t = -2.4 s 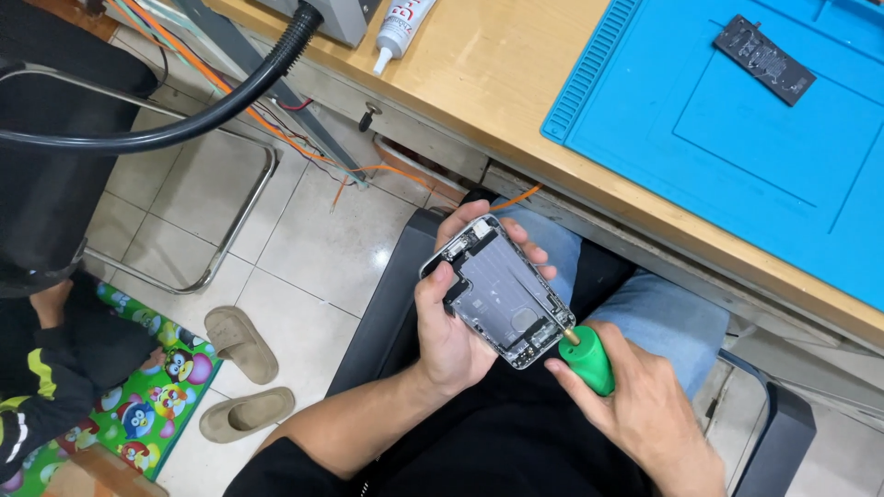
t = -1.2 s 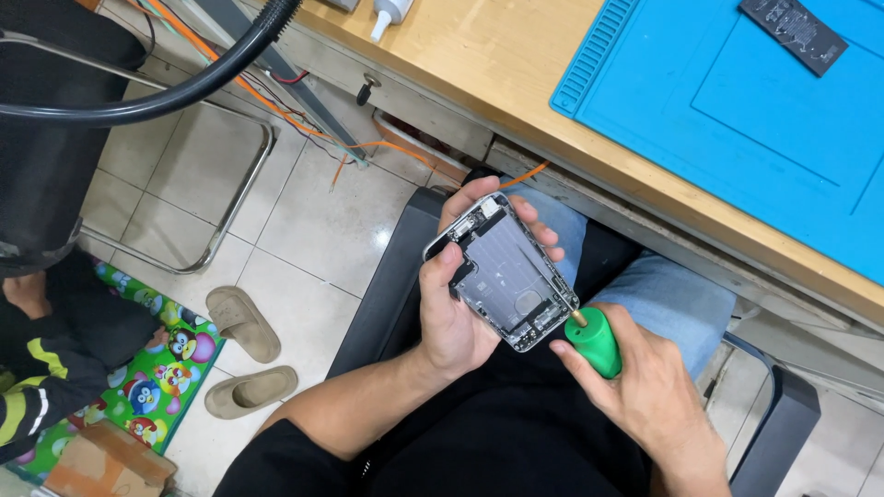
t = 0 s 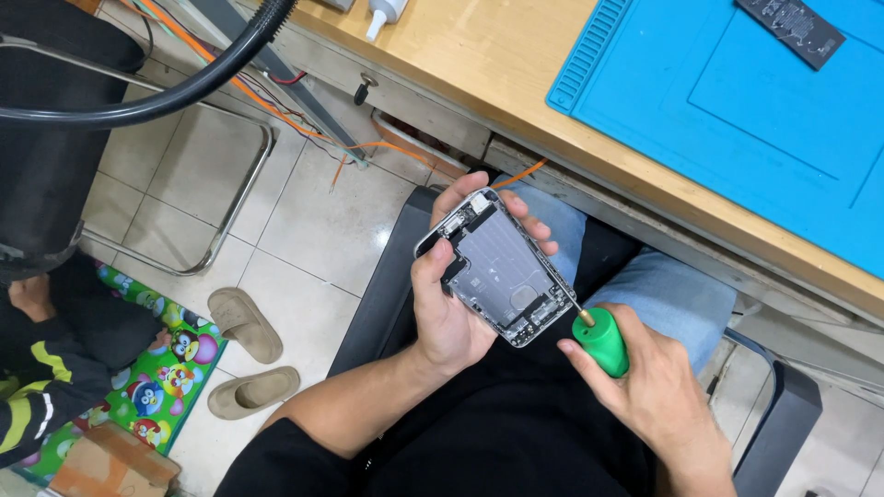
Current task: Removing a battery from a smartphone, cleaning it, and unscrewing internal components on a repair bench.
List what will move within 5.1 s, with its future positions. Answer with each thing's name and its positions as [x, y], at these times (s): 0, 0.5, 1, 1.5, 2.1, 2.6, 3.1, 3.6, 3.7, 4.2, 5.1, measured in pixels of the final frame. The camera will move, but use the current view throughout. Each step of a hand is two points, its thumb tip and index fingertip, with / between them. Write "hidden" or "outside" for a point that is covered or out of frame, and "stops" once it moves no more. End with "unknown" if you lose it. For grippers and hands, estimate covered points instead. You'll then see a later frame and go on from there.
green rotary glue remover tool: [601, 341] [603, 344] [597, 342] [591, 347] [580, 348] [573, 353] [572, 351] [578, 354] [577, 357] [573, 358] [582, 349]
right hand: [566, 350]/[592, 322] [568, 353]/[595, 329] [564, 352]/[593, 326] [556, 359]/[582, 326] [546, 362]/[573, 328] [542, 367]/[566, 331] [539, 365]/[564, 330] [545, 368]/[572, 333] [544, 370]/[572, 334] [542, 371]/[568, 336] [547, 363]/[572, 329]

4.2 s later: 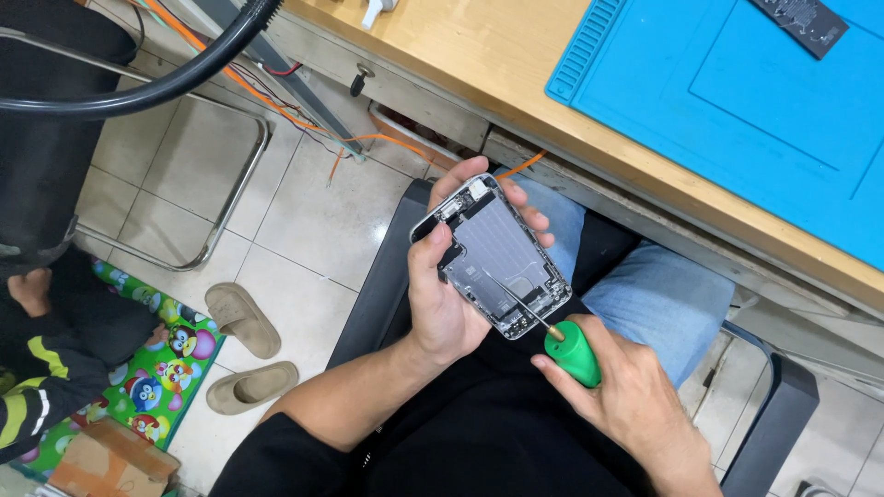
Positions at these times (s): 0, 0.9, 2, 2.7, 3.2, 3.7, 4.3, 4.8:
green rotary glue remover tool: [572, 352] [581, 343] [586, 346] [584, 346] [595, 333] [594, 335] [596, 334] [588, 337]
right hand: [540, 366]/[566, 331] [545, 357]/[571, 323] [551, 359]/[578, 329] [549, 360]/[577, 325] [562, 344]/[590, 318] [560, 344]/[586, 316] stops

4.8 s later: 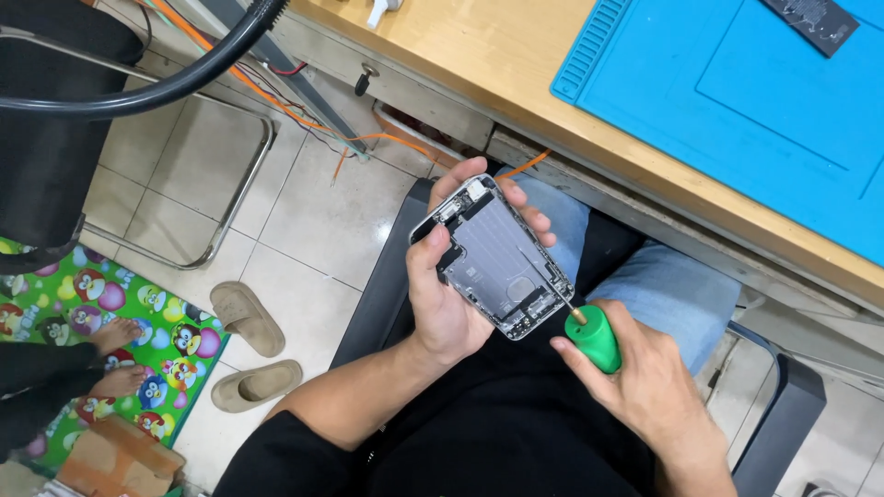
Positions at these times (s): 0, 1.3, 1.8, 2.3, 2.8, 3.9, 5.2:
open smartphone rear housing: [492, 257] [582, 318] [642, 343] [624, 247] [615, 249] [621, 249] [613, 240]
green rotary glue remover tool: [593, 337] [693, 383] [732, 265] [633, 354] [625, 354] [622, 354] [625, 342]
left hand: [443, 227]/[482, 170] [511, 327]/[538, 236] [659, 289]/[704, 240] [532, 228]/[629, 159] [524, 232]/[627, 163] [546, 219]/[652, 161] [556, 219]/[642, 151]
right hand: [561, 345]/[587, 318] [654, 388]/[683, 356] [679, 287]/[694, 237] [598, 367]/[625, 322] [591, 365]/[620, 324] [587, 362]/[619, 325] [589, 350]/[623, 313]

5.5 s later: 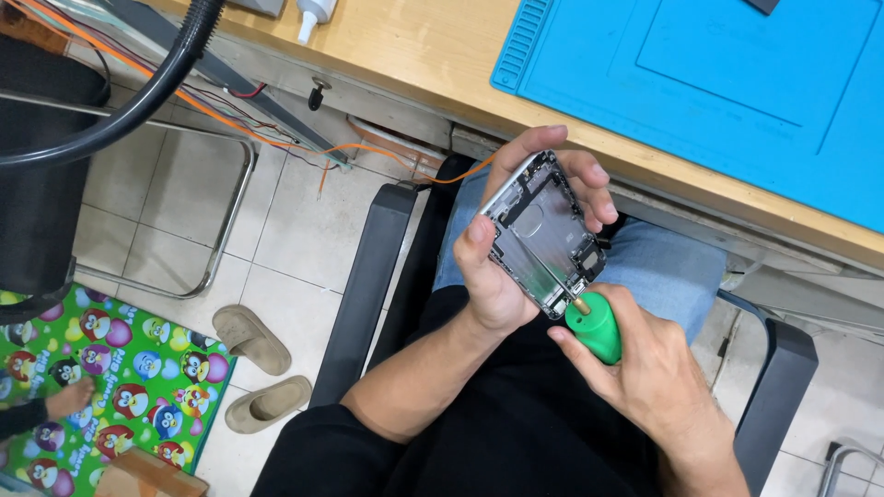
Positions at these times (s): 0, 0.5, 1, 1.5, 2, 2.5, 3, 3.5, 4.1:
open smartphone rear housing: [541, 233] [528, 229] [517, 233] stops
green rotary glue remover tool: [594, 326] [596, 327] [597, 329] [602, 326] [604, 344] [595, 352] [587, 346] [590, 339] [598, 347]
left hand: [481, 218]/[562, 140] [451, 216]/[527, 134] [429, 232]/[496, 144] [420, 211]/[498, 126] [423, 188]/[512, 113] [430, 186]/[522, 115] [434, 196]/[528, 121] [439, 200]/[534, 126] [430, 198]/[519, 121]
right hand: [558, 339]/[589, 299] [560, 343]/[588, 299] [561, 342]/[588, 300] [567, 341]/[599, 300] [568, 361]/[597, 322] [560, 368]/[590, 331] [553, 362]/[581, 322] [554, 354]/[583, 312] [561, 360]/[589, 322]

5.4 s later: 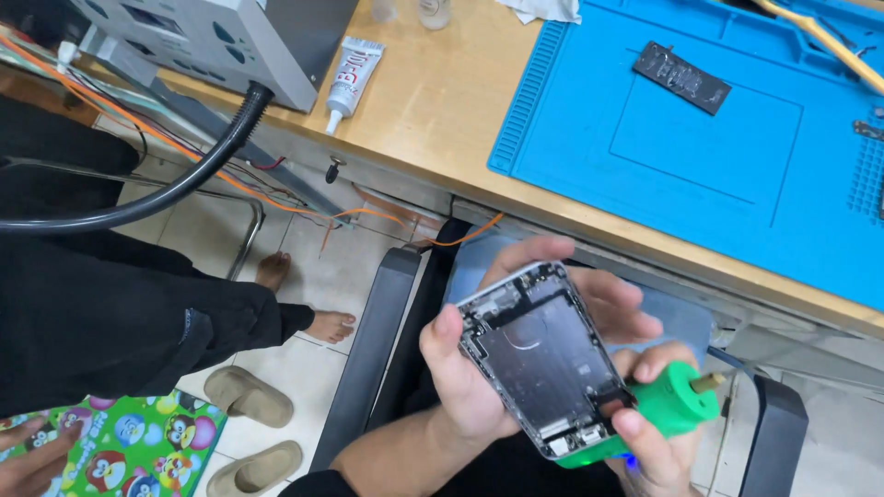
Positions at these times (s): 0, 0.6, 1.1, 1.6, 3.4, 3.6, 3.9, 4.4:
open smartphone rear housing: [541, 360] [548, 337] [601, 132] [589, 144] stops
green rotary glue remover tool: [656, 411] [644, 394] [724, 393] [808, 403] [567, 353] [577, 358] [595, 389] [585, 393]
metal tweezers: hidden hidden hidden hidden hidden hidden [813, 404] [772, 394]
left hand: [448, 311]/[562, 261] [480, 290]/[564, 234] [605, 99]/[574, 65] [493, 354]/[513, 316] [581, 378]/[586, 334] [590, 385]/[596, 336] [599, 417]/[610, 363] [590, 416]/[602, 364]
right hand: [620, 418]/[643, 384] [616, 387]/[636, 359] [723, 364]/[735, 350] [836, 375]/[847, 365] unknown

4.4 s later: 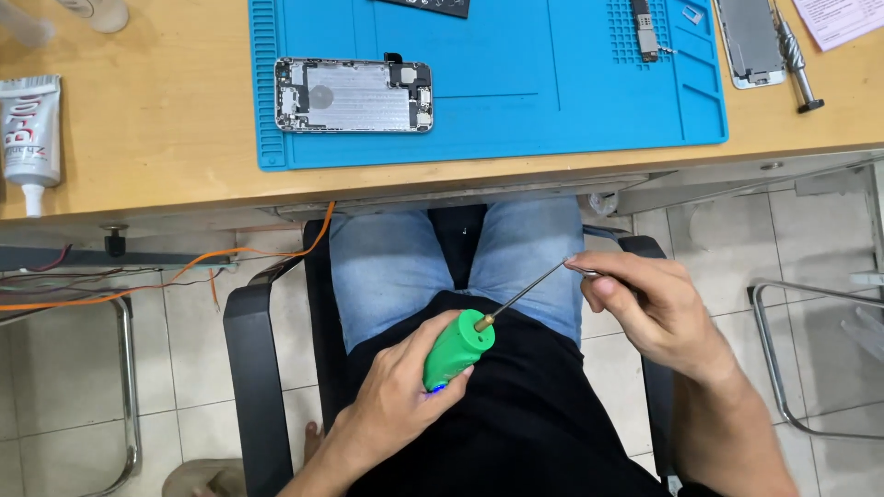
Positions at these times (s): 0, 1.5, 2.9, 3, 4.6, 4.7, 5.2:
green rotary glue remover tool: [457, 351] [449, 363] [417, 324] [345, 327] [469, 355] [488, 354] hidden
metal tweezers: [599, 275] [685, 208] [515, 294] [442, 301] hidden hidden hidden
left hand: [470, 369]/[462, 315] [464, 385]/[462, 343] [429, 330]/[415, 293] [383, 330]/[352, 297] [477, 388]/[472, 328] [498, 401]/[495, 334] [458, 420]/[470, 388]
right hand: [600, 284]/[573, 265] [681, 204]/[673, 214] [589, 275]/[573, 266] [727, 177]/[709, 187] unknown

